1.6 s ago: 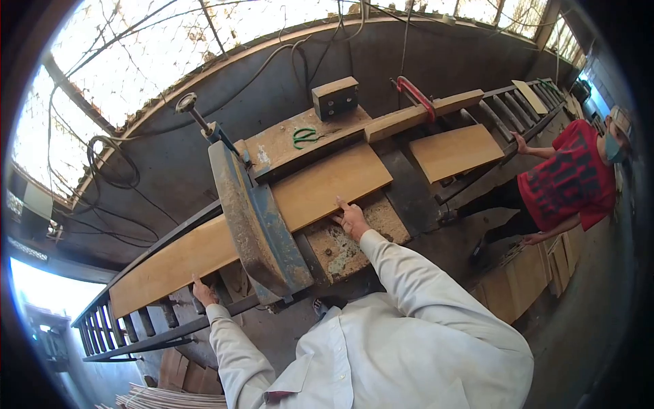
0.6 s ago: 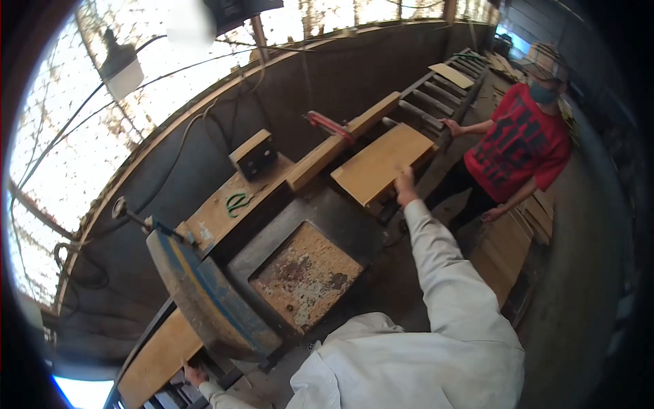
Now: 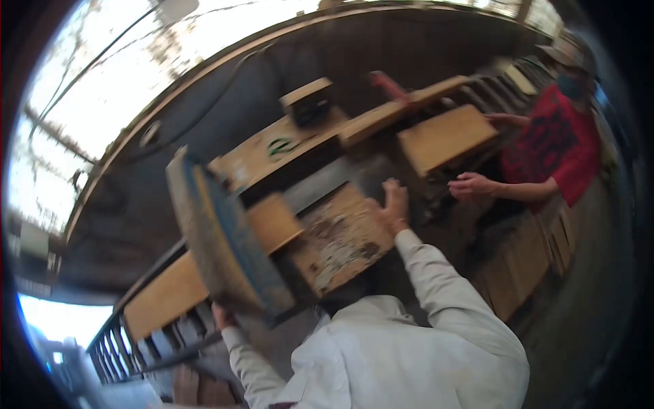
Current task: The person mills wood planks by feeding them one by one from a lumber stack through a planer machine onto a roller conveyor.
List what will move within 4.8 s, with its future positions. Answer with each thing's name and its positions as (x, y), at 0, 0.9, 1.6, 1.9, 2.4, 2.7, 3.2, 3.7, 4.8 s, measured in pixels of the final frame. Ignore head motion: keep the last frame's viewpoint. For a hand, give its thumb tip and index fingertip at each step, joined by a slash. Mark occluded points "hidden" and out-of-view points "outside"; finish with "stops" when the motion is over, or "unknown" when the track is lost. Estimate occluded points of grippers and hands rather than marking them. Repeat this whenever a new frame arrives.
smooth light-brown wooden plank: (189, 278) (257, 229) (209, 263) (208, 264) (210, 262) (210, 261) (204, 267) (214, 261) (211, 271)
left hand: (224, 293)/(226, 290) (217, 284)/(221, 289) (184, 305)/(195, 307) (184, 305)/(191, 303) (182, 305)/(190, 303) (182, 306)/(192, 303) (183, 305)/(195, 307) (182, 304)/(194, 307) (224, 291)/(231, 290)
right hand: (370, 202)/(387, 183) (358, 184)/(377, 170) (355, 184)/(372, 171) (355, 184)/(373, 170) (353, 185)/(371, 171) (354, 185)/(372, 171) (356, 200)/(358, 195) (307, 211)/(309, 207) (391, 197)/(396, 186)

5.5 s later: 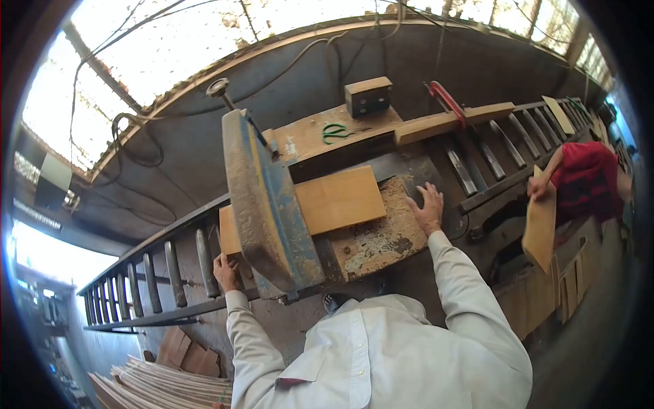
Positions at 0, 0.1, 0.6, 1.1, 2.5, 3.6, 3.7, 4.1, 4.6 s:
smooth light-brown wooden plank: (307, 208) (309, 204) (338, 198) (352, 187) (353, 186) (350, 196) (352, 192) (353, 188) (329, 197)
left hand: (223, 254)/(224, 253) (230, 251)/(230, 250) (255, 262)/(254, 259) (273, 257)/(270, 254) (301, 337)/(300, 342) (304, 342)/(305, 345) (312, 344)/(312, 347) (313, 344)/(312, 347) (313, 350)/(313, 352)
right hand: (408, 201)/(420, 187) (400, 201)/(410, 188) (410, 197)/(426, 186) (415, 183)/(431, 173) (416, 181)/(431, 172) (406, 185)/(411, 178) (407, 195)/(408, 187) (386, 196)/(381, 196) (349, 206)/(347, 206)

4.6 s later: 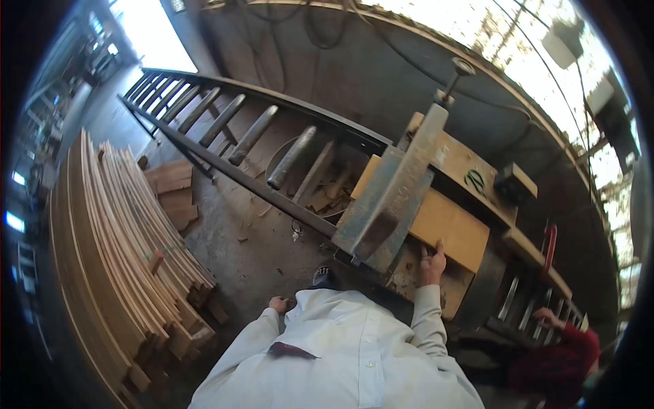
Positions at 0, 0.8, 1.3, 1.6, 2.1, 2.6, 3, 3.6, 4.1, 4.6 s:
smooth light-brown wooden plank: (437, 220) (503, 282) hidden hidden hidden hidden hidden hidden hidden hidden
long wide plank with a crack: (77, 240) (77, 240) (77, 240) (77, 240) (77, 240) (77, 240) (77, 240) (71, 305) (70, 305) (76, 339)
left hand: (288, 299)/(285, 300) (307, 304)/(301, 302) (301, 341)/(298, 340) (295, 373)/(295, 374) outside outside outside (122, 382)/(125, 377) stops
right hand: (443, 242)/(440, 239) (512, 313)/(512, 307) unknown

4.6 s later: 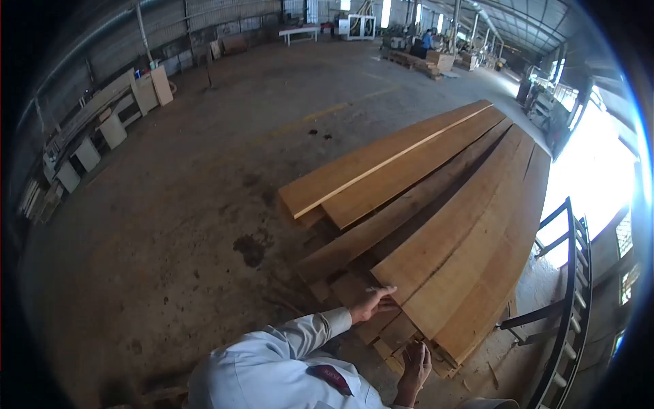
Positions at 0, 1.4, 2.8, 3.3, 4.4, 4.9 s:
long wide plank with a crack: (475, 220) outside outside hidden hidden hidden
left hand: (392, 286)/(396, 288) (457, 394)/(457, 396) outside unknown

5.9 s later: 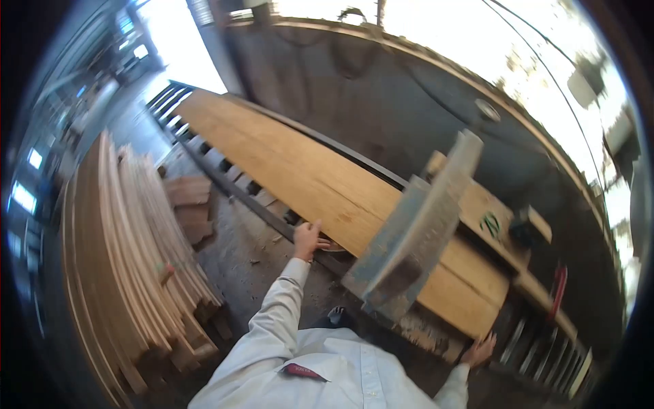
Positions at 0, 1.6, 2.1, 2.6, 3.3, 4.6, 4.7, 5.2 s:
long wide plank with a crack: (332, 194) hidden hidden (377, 225) (323, 185) (335, 192) (359, 207) (406, 236)
short wide cracked board: hidden hidden hidden hidden (478, 341) (541, 367) stops

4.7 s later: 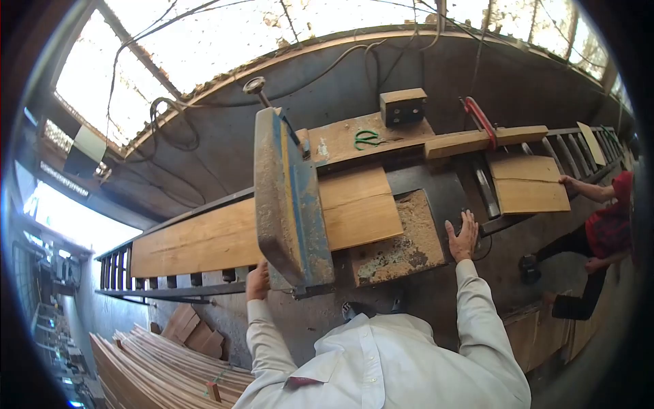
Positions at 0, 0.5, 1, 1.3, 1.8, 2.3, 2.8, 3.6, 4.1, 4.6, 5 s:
long wide plank with a crack: (253, 230) (306, 214) (309, 216) (255, 226) (271, 225) (268, 224) (258, 230) (271, 227) (218, 239) (208, 243) (222, 244)
left hand: (262, 264)/(268, 267) (247, 257)/(252, 260) (253, 258)/(262, 265) (231, 260)/(238, 262) (231, 258)/(239, 261) (230, 259)/(240, 263) (230, 260)/(240, 266) (231, 257)/(238, 259) (229, 258)/(236, 260) (228, 260)/(235, 265) (262, 258)/(267, 263)
right hand: (447, 224)/(466, 212) (440, 221)/(463, 207) (439, 215)/(458, 203) (438, 215)/(458, 204) (437, 215)/(458, 203) (437, 214)/(456, 204) (446, 216)/(453, 211) (400, 250)/(397, 246) (518, 214)/(515, 212) (459, 221)/(470, 213) (445, 225)/(463, 212)

